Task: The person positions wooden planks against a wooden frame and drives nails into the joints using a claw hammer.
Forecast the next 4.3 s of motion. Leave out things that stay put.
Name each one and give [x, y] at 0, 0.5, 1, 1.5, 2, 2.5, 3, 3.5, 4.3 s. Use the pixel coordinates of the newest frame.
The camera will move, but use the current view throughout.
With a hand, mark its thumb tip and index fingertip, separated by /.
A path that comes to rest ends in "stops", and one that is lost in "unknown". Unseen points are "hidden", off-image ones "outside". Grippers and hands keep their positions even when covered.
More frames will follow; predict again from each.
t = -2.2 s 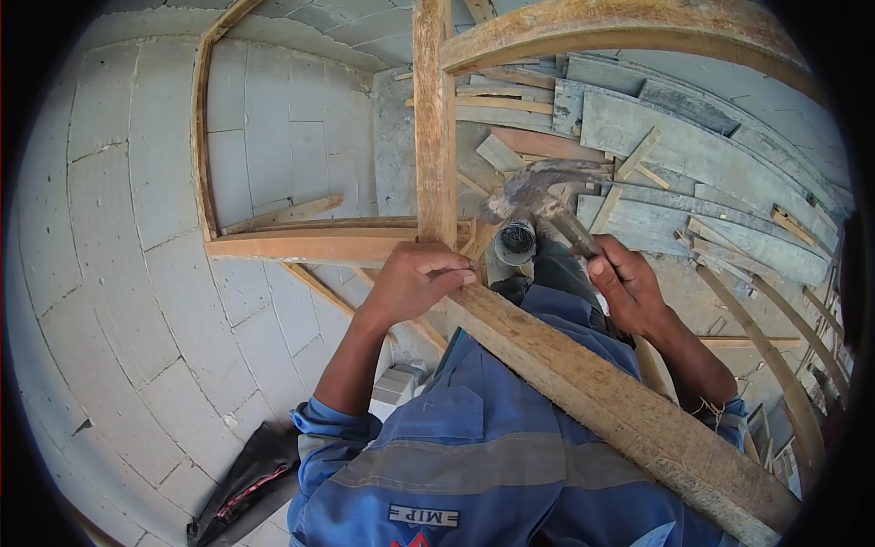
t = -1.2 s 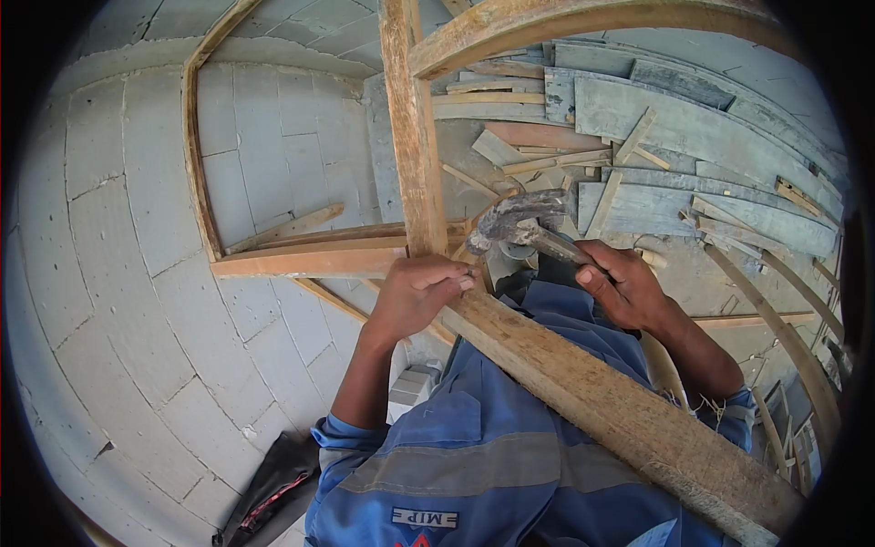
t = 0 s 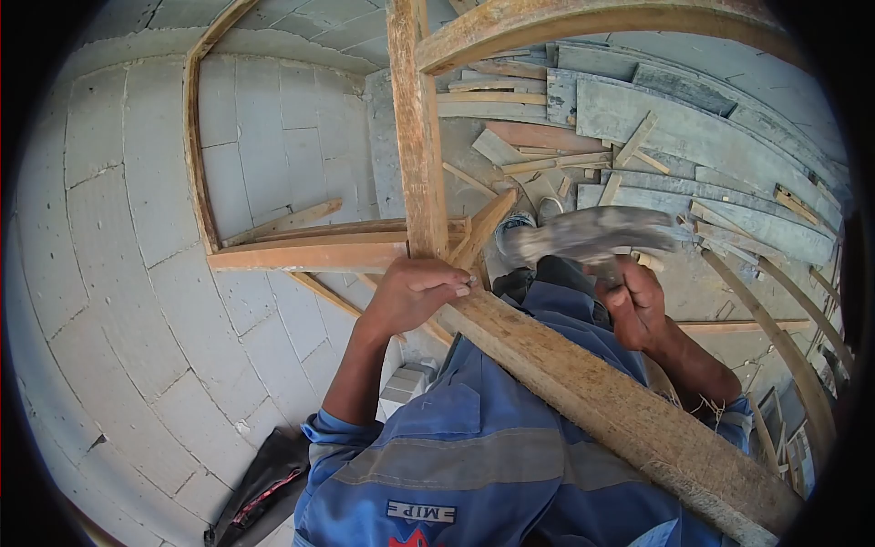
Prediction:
claw hammer: [596, 249] [619, 255] [567, 276] [650, 275] [685, 286] [677, 323] [652, 297] [530, 287] [751, 296]
left hand: [461, 291]/[464, 283] [464, 298]/[469, 289] [464, 298]/[470, 289] [488, 348]/[400, 263] [480, 383]/[379, 326] [621, 469]/[601, 450] [625, 472]/[610, 420] [622, 474]/[591, 438] [620, 472]/[609, 401]
right hand: [597, 297]/[586, 269] [598, 300]/[590, 277] [587, 305]/[586, 277] [625, 301]/[606, 268] [629, 311]/[609, 279] [617, 335]/[598, 295] [587, 326]/[580, 290] [573, 313]/[570, 294] [680, 316]/[659, 277]

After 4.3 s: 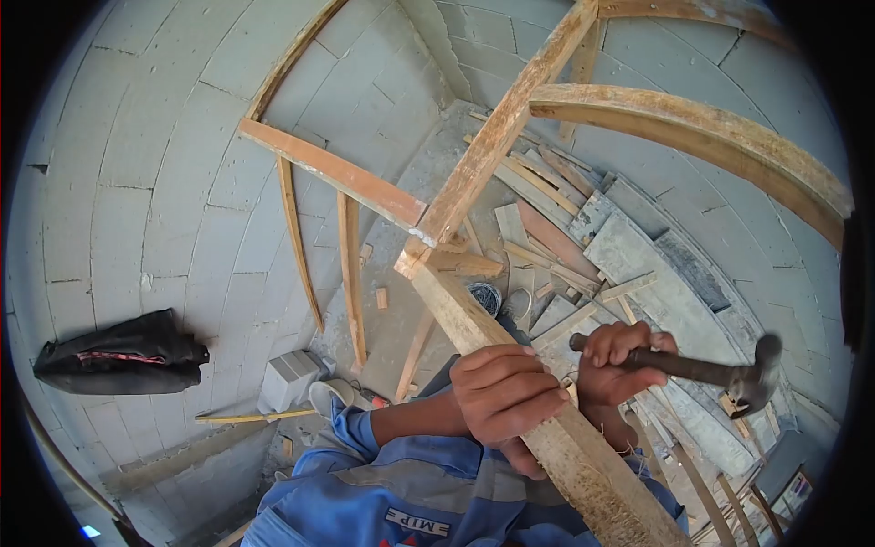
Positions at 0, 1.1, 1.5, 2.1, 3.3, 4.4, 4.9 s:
claw hammer: [697, 369] [499, 293] [667, 332] [500, 287] [545, 290] [430, 330] [396, 359]
left hand: [540, 477]/[556, 392] [542, 499]/[560, 384] [542, 497]/[556, 382] [545, 495]/[555, 383] [549, 488]/[547, 391] [379, 207]/[381, 185] [367, 208]/[381, 189]
right hand: [630, 366]/[624, 329] [527, 338]/[529, 328] [618, 337]/[594, 317] [511, 337]/[521, 326] [548, 312]/[538, 313] [438, 363]/[461, 351] [411, 369]/[442, 373]

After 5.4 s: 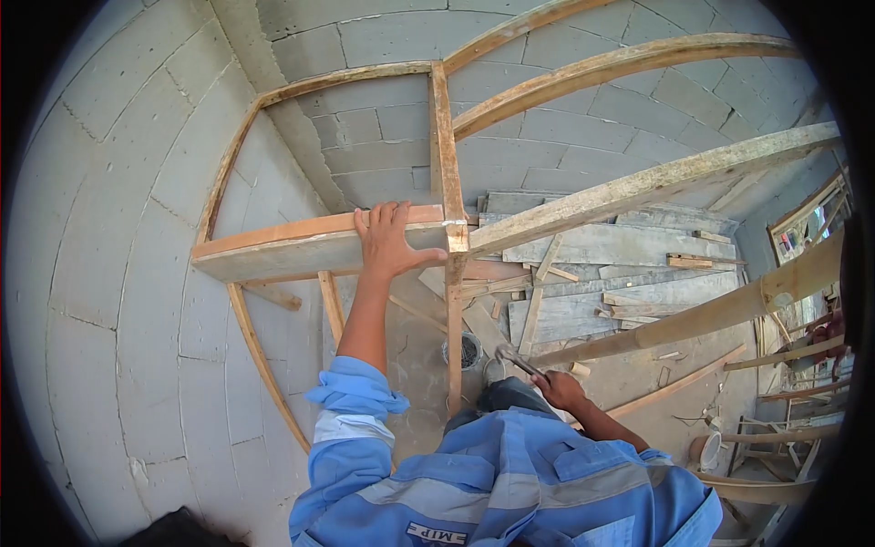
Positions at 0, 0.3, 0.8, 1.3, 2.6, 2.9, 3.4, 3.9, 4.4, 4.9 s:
claw hammer: [524, 366] [552, 388] [533, 357] [529, 331] [514, 340] [505, 338] [488, 335] hidden hidden hidden
left hand: [443, 256]/[407, 203] [460, 266]/[431, 200] [471, 258]/[438, 197] [539, 239]/[529, 216] [530, 249]/[524, 232] [527, 249]/[527, 235] [521, 248]/[526, 239] [523, 252]/[526, 237] stops
right hand: [534, 379]/[548, 383] [553, 400]/[571, 406] [534, 370]/[552, 372] [529, 343]/[546, 346] [506, 341]/[503, 370] [493, 338]/[487, 374] [478, 333]/[475, 366] unknown

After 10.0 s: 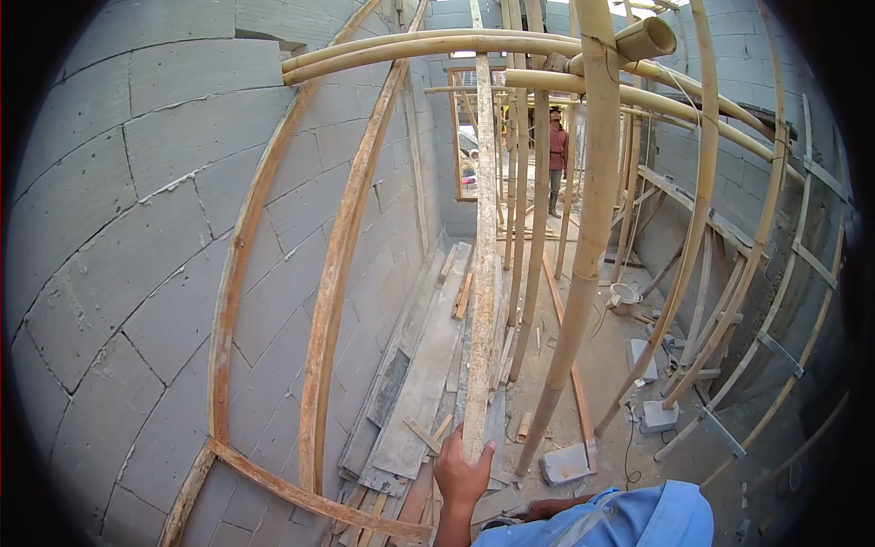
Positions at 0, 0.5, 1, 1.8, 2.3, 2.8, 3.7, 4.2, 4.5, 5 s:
claw hammer: [517, 517] [519, 516] [520, 518] [521, 516] [522, 517] [526, 518] [532, 520] [540, 516] [540, 518] [548, 518]
left hand: [492, 445]/[467, 427] [490, 445]/[468, 427] [493, 445]/[466, 426] [493, 445]/[467, 425] [491, 444]/[471, 429] [493, 446]/[472, 426] [491, 469]/[461, 455] [487, 485]/[457, 473] [487, 485]/[461, 474] [483, 492]/[459, 492]
right hand: [531, 513]/[540, 511] [530, 513]/[540, 510] [531, 512]/[539, 510] [531, 517]/[540, 514] [533, 520]/[542, 517] [535, 524]/[544, 520] [539, 532]/[546, 528] [541, 525]/[551, 525] [541, 526]/[553, 525] [553, 526]/[566, 525]

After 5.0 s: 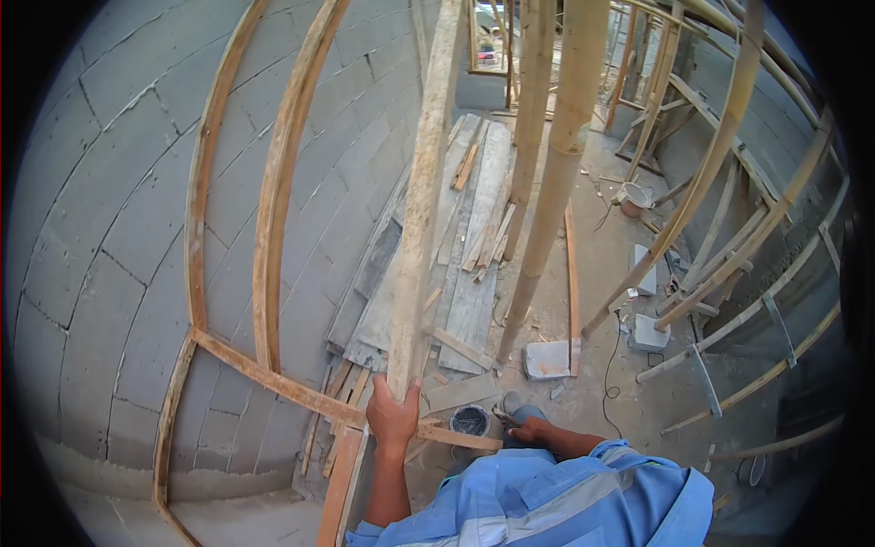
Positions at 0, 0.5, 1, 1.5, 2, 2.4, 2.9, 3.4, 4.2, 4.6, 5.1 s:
claw hammer: [507, 420] [482, 384] [466, 407] [454, 415] [453, 415] [455, 426] [455, 430] [452, 438] [454, 438] [464, 418] [478, 398]
left hand: [417, 384]/[393, 380] [416, 381]/[391, 378] [396, 383]/[395, 382] [393, 387]/[395, 380] [397, 384]/[395, 379] [396, 385]/[394, 379] [396, 386]/[395, 378] [397, 384]/[394, 376] [415, 394]/[389, 378] [397, 397]/[389, 378] [426, 395]/[390, 381]
right hand: [509, 432]/[525, 432] [484, 408]/[501, 413] [469, 435]/[478, 435] [460, 448]/[467, 444] [458, 448]/[468, 445] [457, 458]/[466, 451] [455, 461]/[462, 452] [452, 466]/[458, 458] [446, 459]/[460, 462] [462, 446]/[479, 444] [480, 425]/[499, 425]

